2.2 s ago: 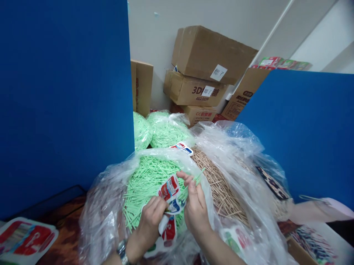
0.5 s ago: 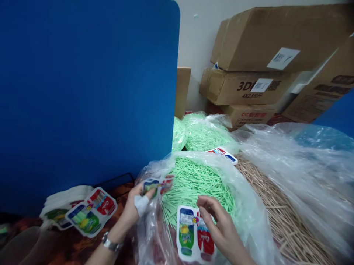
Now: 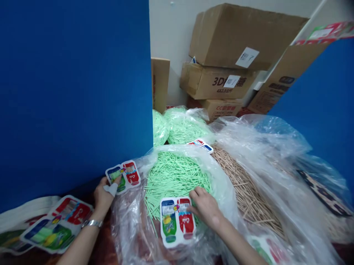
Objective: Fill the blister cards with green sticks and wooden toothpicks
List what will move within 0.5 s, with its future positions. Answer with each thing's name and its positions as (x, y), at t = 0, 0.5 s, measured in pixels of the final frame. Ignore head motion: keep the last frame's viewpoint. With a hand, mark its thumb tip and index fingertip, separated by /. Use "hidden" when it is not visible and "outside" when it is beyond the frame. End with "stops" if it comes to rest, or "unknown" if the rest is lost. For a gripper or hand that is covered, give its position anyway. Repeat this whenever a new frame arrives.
left hand: (121, 178)/(116, 178) (120, 185)/(107, 177)
right hand: (192, 207)/(192, 200) (189, 199)/(190, 199)

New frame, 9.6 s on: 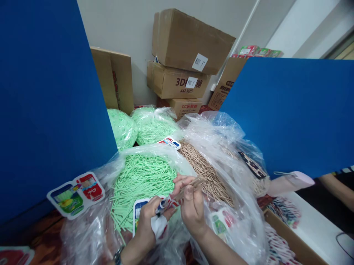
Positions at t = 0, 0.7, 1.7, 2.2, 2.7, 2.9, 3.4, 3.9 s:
red and green printed blister card: (166, 205) (168, 203) (163, 205) (160, 211) (153, 222) (154, 218) (176, 229) (176, 226)
bunch of wooden toothpicks: (191, 186) (177, 196) hidden hidden hidden hidden hidden hidden
left hand: (171, 207)/(169, 212) (171, 207)/(166, 212) (169, 208)/(164, 212) (161, 213)/(158, 214) (154, 225)/(152, 230) (151, 227)/(147, 232) (168, 236)/(158, 242) (166, 238)/(159, 242)
right hand: (188, 185)/(178, 190) (191, 184)/(178, 167) (172, 202)/(166, 178) (172, 206)/(166, 200) (157, 220)/(163, 224) (160, 210)/(157, 210) (171, 167)/(164, 163) (168, 166)/(163, 165)

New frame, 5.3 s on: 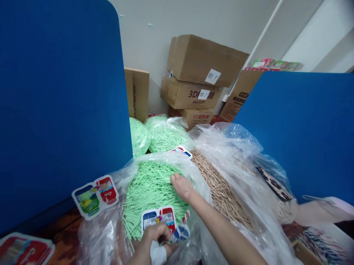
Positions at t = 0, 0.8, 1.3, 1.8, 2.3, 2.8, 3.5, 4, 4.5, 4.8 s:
red and green printed blister card: (181, 230) (180, 225) (175, 215) (172, 205) (171, 206) (164, 191) (153, 198) (158, 198) (160, 203) (155, 206)
bunch of green sticks: hidden (185, 191) (207, 182) hidden hidden hidden hidden hidden hidden hidden
left hand: (171, 244)/(168, 244) (171, 239)/(166, 241) (172, 226)/(164, 231) (170, 213)/(168, 221) (170, 209)/(168, 215) (159, 204)/(157, 208) (146, 215)/(148, 214) (153, 213)/(151, 216) (147, 205)/(148, 210) (149, 207)/(145, 195)
right hand: (175, 182)/(172, 184) (180, 183)/(180, 187) (198, 187)/(190, 188) unknown

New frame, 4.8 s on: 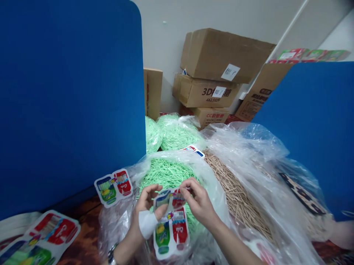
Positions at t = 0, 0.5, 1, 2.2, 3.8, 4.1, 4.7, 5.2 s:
red and green printed blister card: (169, 200) (140, 202) (119, 189) stops
red and green printed blister card: (171, 233) (171, 233) (171, 233) (181, 217) hidden hidden hidden (224, 204)
bunch of wooden toothpicks: hidden hidden hidden hidden hidden (241, 201) (246, 192) (272, 192)
left hand: (162, 201)/(159, 190) (137, 200)/(136, 197) (120, 190)/(112, 187) (181, 226)/(169, 197) unknown
right hand: (183, 187)/(182, 192) (181, 206)/(178, 197) (180, 211)/(179, 199) (192, 210)/(190, 211) (232, 192)/(226, 189) (240, 197)/(239, 201) (246, 188)/(239, 191) (260, 192)/(246, 188)

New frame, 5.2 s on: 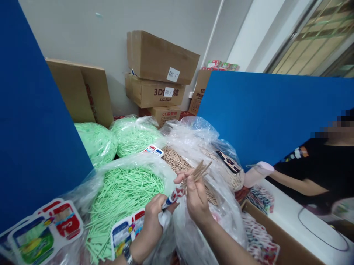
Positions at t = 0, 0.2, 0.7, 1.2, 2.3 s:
red and green printed blister card: (174, 196) (175, 197) (182, 190) (186, 188) (149, 211)
bunch of wooden toothpicks: (198, 173) (207, 173) (197, 177) hidden hidden
left hand: (173, 202)/(168, 213) (176, 200)/(172, 211) (178, 193)/(178, 202) (185, 192)/(180, 200) (152, 214)/(143, 226)
right hand: (191, 176)/(183, 176) (198, 176)/(188, 175) (193, 179)/(187, 177) (198, 173)/(191, 168) (197, 189)/(192, 183)

